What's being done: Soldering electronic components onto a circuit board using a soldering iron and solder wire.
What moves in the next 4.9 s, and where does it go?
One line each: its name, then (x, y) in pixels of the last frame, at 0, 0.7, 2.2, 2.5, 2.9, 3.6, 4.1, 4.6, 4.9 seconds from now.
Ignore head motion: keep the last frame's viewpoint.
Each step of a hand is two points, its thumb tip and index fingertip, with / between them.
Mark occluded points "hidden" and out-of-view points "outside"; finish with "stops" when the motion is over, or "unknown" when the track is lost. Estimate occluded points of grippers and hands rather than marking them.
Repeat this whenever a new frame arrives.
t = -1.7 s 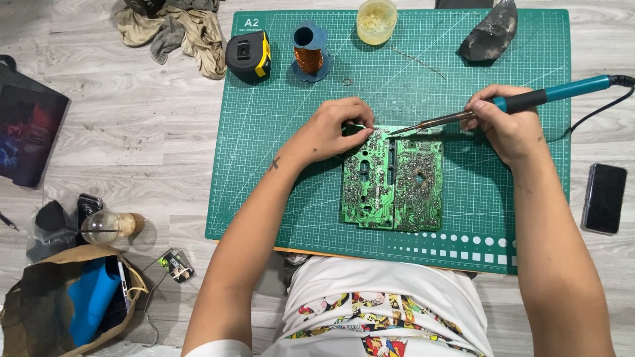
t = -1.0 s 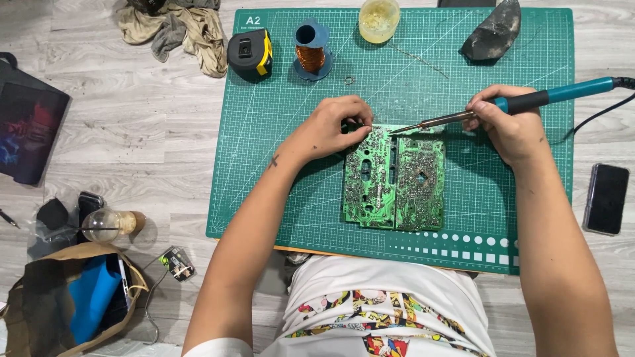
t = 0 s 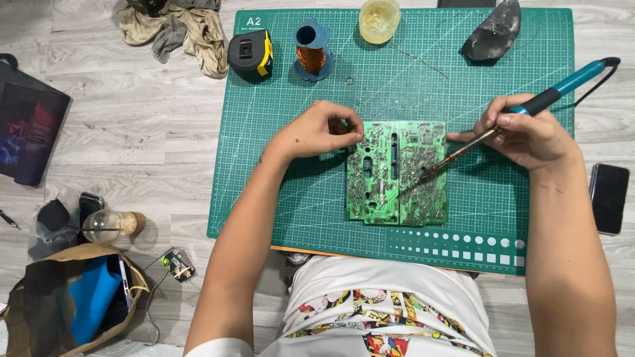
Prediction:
green circuit board: (396, 173) (409, 126) stops
teal and black soldering iron: (519, 113) (527, 96) (517, 104) (511, 108) (508, 108) stops
left hand: (362, 136)/(362, 140) (368, 119)/(366, 121) (379, 136)/(377, 135) stops
right hand: (498, 121)/(491, 126) (505, 93)/(503, 100) (482, 102)/(480, 108) (468, 106)/(469, 111) (467, 108)/(466, 112) stops

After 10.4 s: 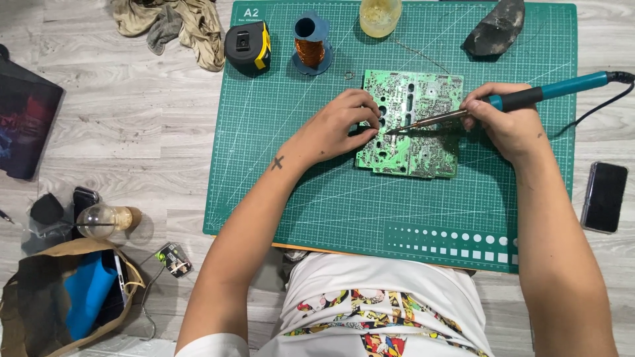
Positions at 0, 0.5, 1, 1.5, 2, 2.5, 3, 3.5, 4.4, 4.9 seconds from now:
right hand: (465, 104)/(462, 106) (465, 103)/(462, 106) (473, 99)/(468, 103) (473, 99)/(467, 104) (472, 99)/(467, 104) (470, 101)/(466, 106) (468, 103)/(464, 107) (466, 105)/(462, 108) (465, 106)/(462, 108) (481, 99)/(477, 103)

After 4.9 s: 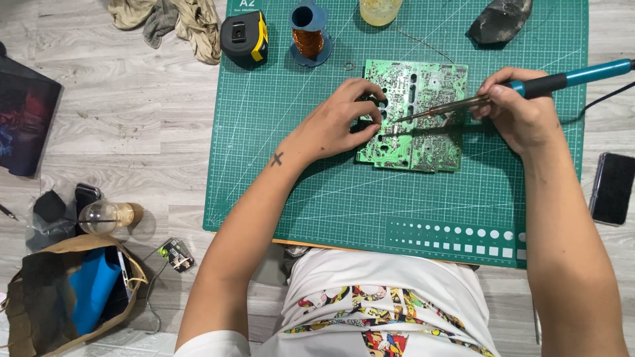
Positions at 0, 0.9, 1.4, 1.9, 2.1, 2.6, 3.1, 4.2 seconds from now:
green circuit board: (413, 115) (413, 115) (413, 115) (413, 115) (415, 115) (411, 117) (405, 117) (399, 136)
teal and black soldering iron: (522, 90) (539, 91) (531, 92) (535, 85) (526, 78) (529, 79) (539, 92) (535, 91)
left hand: (378, 127)/(375, 126) (367, 114)/(364, 114) (368, 120)/(364, 119) (367, 115)/(367, 117) (370, 153)/(371, 153) (358, 167)/(362, 166) (349, 131)/(349, 132) (343, 178)/(347, 177)
right hand: (486, 90)/(481, 93) (509, 95)/(497, 96) (498, 95)/(488, 98) (507, 78)/(499, 83) (497, 73)/(491, 79) (495, 77)/(486, 84) (514, 95)/(500, 101) (512, 95)/(500, 103)

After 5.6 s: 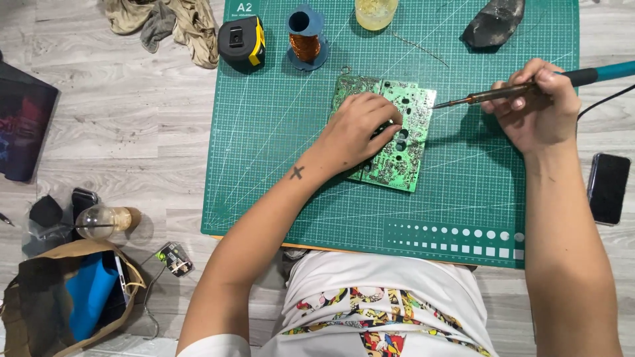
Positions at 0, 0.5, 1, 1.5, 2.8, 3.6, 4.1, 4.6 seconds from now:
green circuit board: (382, 133) (382, 133) (382, 133) (382, 133) (382, 133) (378, 137) (393, 162) (398, 169)
teal and black soldering iron: (544, 83) (536, 84) (536, 86) (531, 91) (531, 89) (535, 87) (523, 89) (521, 89)
left hand: (398, 130)/(395, 127) (403, 129)/(399, 126) (403, 129)/(399, 127) (403, 129)/(399, 127) (404, 131)/(400, 128) (365, 93)/(365, 94) (368, 102)/(367, 107) (379, 119)/(377, 119)
right hand: (535, 76)/(520, 86) (519, 80)/(507, 88) (514, 83)/(503, 89) (503, 88)/(503, 99) (502, 88)/(504, 100) (508, 90)/(500, 87) (487, 95)/(486, 89) (485, 92)/(483, 90)

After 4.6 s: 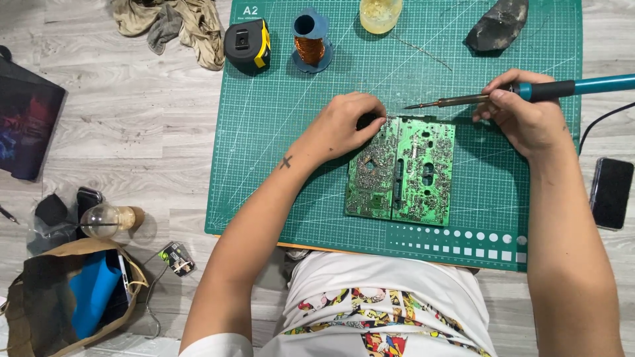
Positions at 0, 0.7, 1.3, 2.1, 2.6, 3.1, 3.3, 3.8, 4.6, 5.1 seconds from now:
teal and black soldering iron: (524, 92) (536, 89) (533, 90) (532, 91) (532, 90) (537, 88) (540, 86) (535, 91) stops
left hand: (383, 120)/(381, 120) (402, 119)/(400, 114) (404, 117)/(400, 113) (404, 117)/(402, 113) (403, 116)/(402, 115) stops
right hand: (488, 94)/(486, 93) (503, 89)/(504, 95) (499, 89)/(501, 96) (499, 90)/(499, 97) (498, 90)/(500, 99) (504, 86)/(505, 93) (510, 82)/(510, 90) (503, 86)/(504, 94) (501, 87)/(503, 94) (497, 90)/(501, 98)

